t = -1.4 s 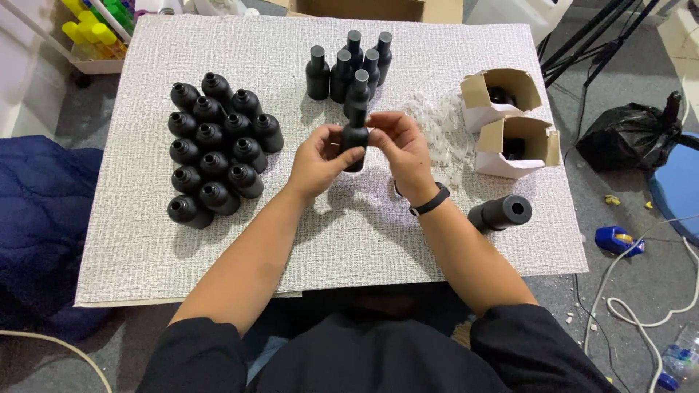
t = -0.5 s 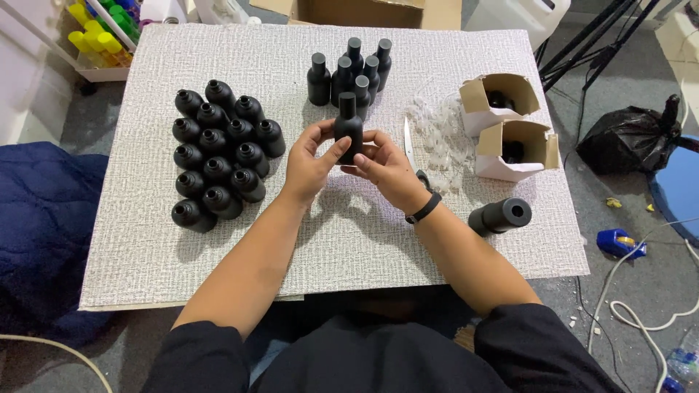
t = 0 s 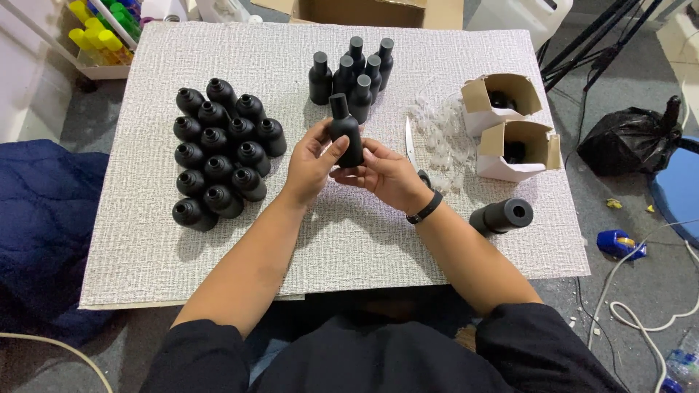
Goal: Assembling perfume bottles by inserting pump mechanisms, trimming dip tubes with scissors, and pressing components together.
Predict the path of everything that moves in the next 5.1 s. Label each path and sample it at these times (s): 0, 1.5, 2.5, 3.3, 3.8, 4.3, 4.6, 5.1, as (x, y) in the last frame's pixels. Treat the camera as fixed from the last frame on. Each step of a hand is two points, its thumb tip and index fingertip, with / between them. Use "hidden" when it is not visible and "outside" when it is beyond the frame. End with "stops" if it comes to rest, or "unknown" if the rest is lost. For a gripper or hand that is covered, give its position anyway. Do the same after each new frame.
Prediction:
black capped perfume bottle: (346, 133) (346, 132) (344, 136) (353, 145) (367, 140) (379, 130) (382, 119) (383, 99)
left hand: (350, 141)/(345, 123) (349, 137)/(337, 121) (342, 135)/(348, 117) (371, 167)/(350, 136) (374, 177)/(343, 120) (371, 180)/(352, 140) stops
right hand: (363, 151)/(346, 144) (370, 143)/(350, 142) (369, 145)/(341, 149) (348, 169)/(352, 141) (360, 156)/(368, 129) (371, 146)/(384, 117) (377, 135)/(389, 107) (378, 116)/(387, 89)

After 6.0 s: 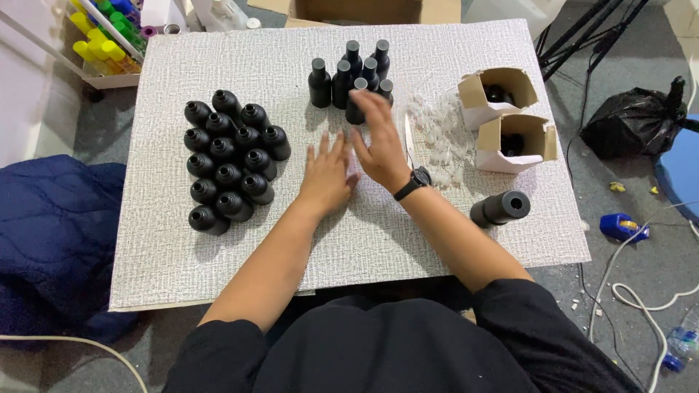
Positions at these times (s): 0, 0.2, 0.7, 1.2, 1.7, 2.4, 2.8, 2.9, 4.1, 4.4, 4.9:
black-handled scissors: (411, 155) (411, 155) (411, 155) (411, 155) (427, 159) (404, 180) (344, 174) (345, 178) (341, 175) stops
left hand: (363, 172)/(350, 142) (377, 210)/(364, 184) (355, 178)/(354, 177) (393, 180)/(363, 149) (392, 184)/(386, 152) (402, 173)/(386, 166) (336, 173)/(323, 146) (337, 178)/(321, 148) (340, 178)/(342, 164) stops
right hand: (356, 126)/(351, 91) (334, 141)/(325, 119) (333, 184)/(321, 154) (417, 163)/(425, 140) (401, 189)/(415, 169) (398, 206)/(405, 195) (349, 215)/(355, 175) (366, 199)/(384, 163) (381, 132)/(402, 136) (399, 133)/(409, 139) (390, 130)/(405, 127)

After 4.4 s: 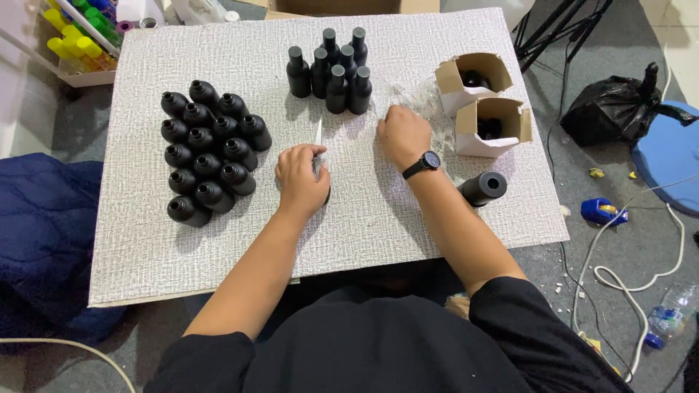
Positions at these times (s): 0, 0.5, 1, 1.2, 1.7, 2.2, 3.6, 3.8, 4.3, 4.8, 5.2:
clear spray pump with dip tube: hidden hidden hidden hidden (379, 94) (391, 89) (312, 127) (304, 125) (319, 150) (315, 154) (299, 147)
left hand: (323, 169)/(324, 155) (323, 170)/(324, 156) (323, 169)/(324, 156) (322, 167)/(323, 154) (323, 169)/(325, 157) (323, 169)/(326, 159) (315, 123)/(308, 121) (306, 122)/(303, 119) (327, 130)/(328, 132) (298, 117)/(309, 127) (286, 115)/(300, 120)
right hand: (380, 122)/(391, 128) (372, 120)/(386, 117) (389, 106)/(394, 108) (406, 82)/(407, 86) (383, 101)/(386, 103) (390, 94)/(394, 96) (336, 140)/(333, 134) (342, 135)/(340, 129) (350, 130)/(344, 122) (325, 162)/(324, 154) (309, 200)/(313, 181)

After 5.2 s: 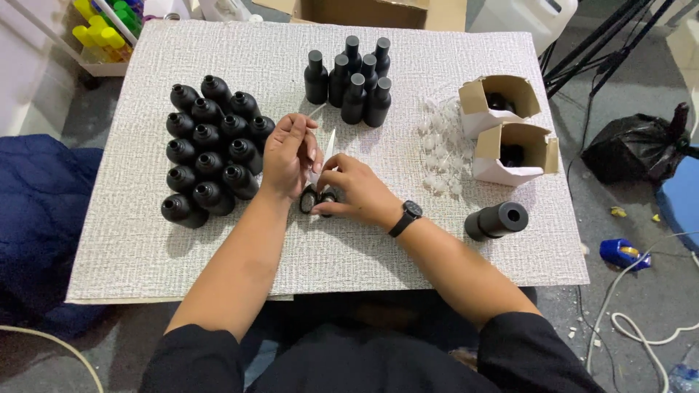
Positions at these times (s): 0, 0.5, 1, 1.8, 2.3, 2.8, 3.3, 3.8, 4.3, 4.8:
black-handled scissors: (323, 175) (329, 181) (338, 178) (348, 148) (347, 128) (342, 132) (347, 129) (353, 127) (355, 133) (346, 135)
clear spray pump with dip tube: (309, 153) (313, 148) (324, 158) (331, 175) (332, 174) (314, 187) (337, 178) (337, 175) (332, 170) (331, 173)
left hand: (299, 118)/(313, 125) (302, 122)/(312, 121) (313, 130)/(322, 128) (308, 132)/(314, 133) (317, 129)/(324, 129) (327, 132)/(334, 131) (324, 133)/(331, 134) (325, 136)/(329, 136) (328, 129)/(332, 134) (317, 123)/(324, 132)
right hand: (314, 210)/(320, 191) (336, 200)/(344, 189) (354, 190)/(361, 184) (352, 171)/(353, 162) (342, 162)/(347, 160) (333, 167)/(341, 165) (338, 158)/(344, 161) (344, 151)/(347, 160) (341, 161)/(351, 162) (335, 164)/(342, 167)

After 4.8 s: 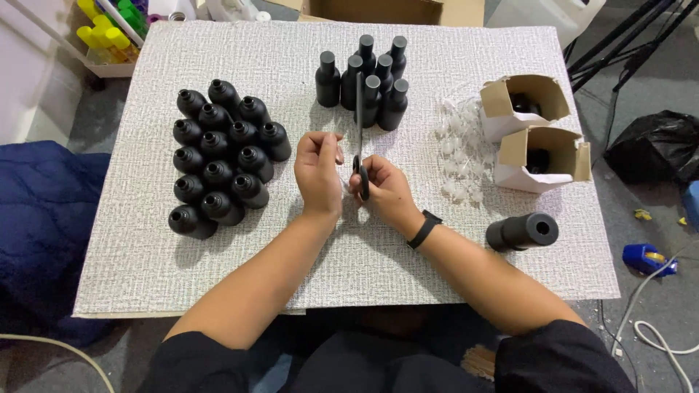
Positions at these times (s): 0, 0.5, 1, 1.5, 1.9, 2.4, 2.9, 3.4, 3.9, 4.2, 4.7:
black-handled scissors: (360, 144) (349, 143) (359, 140) (376, 133) (375, 135) (359, 147) (357, 147) (357, 147) (357, 148) (356, 149) (351, 151)
clear spray pump with dip tube: (345, 186) (339, 167) (343, 163) (345, 179) (344, 181) (346, 180) (344, 178) (348, 170) (349, 169) (349, 169) (342, 188)
left hand: (330, 133)/(337, 142) (331, 122)/(336, 127) (333, 124)/(344, 122) (327, 126)/(336, 125) (329, 127)/(340, 131) (342, 131)/(348, 125) (341, 129)/(345, 118) (344, 132)/(348, 120) (349, 132)/(347, 131) (349, 132)/(347, 126) (340, 131)/(341, 127)
right hand: (349, 175)/(355, 177) (334, 169)/(344, 175) (343, 173)/(350, 175) (357, 167)/(358, 162) (357, 177)/(353, 162) (346, 182)/(348, 173) (344, 180)/(349, 178) (344, 178)/(351, 179) (345, 178)/(352, 179) (343, 178)/(352, 179) (340, 183)/(347, 181)

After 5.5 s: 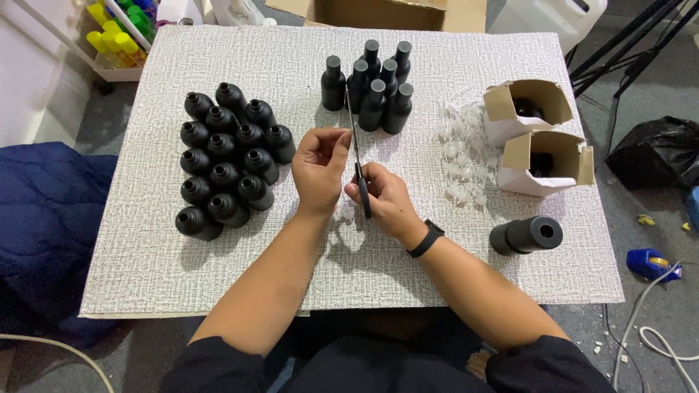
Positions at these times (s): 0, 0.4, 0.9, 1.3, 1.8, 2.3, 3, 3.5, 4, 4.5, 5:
black-handled scissors: (356, 155) (356, 154) (357, 154) (360, 153) (362, 153) (361, 151) (373, 154) (413, 143) (420, 142) (423, 138) (438, 108)
clear spray pump with dip tube: (347, 196) (347, 197) (347, 197) (351, 197) (352, 197) (351, 197) (361, 178) (389, 163) (392, 168) (386, 173) (352, 196)
left hand: (351, 133)/(347, 130) (348, 132)/(345, 130) (352, 134)/(348, 129) (354, 136)/(352, 130) (356, 138)/(354, 131) (355, 136)/(353, 130) (371, 134)/(373, 127) (413, 126)/(418, 119) (419, 125)/(424, 121) (415, 123)/(417, 117) (359, 144)/(360, 141)
right hand: (347, 183)/(353, 186) (343, 185)/(355, 186) (345, 184)/(354, 186) (347, 184)/(354, 184) (349, 182)/(357, 184) (350, 182)/(359, 184) (354, 175)/(361, 190) (395, 156)/(383, 177) (407, 154)/(388, 174) (409, 149)/(393, 164) (413, 141)/(420, 144)

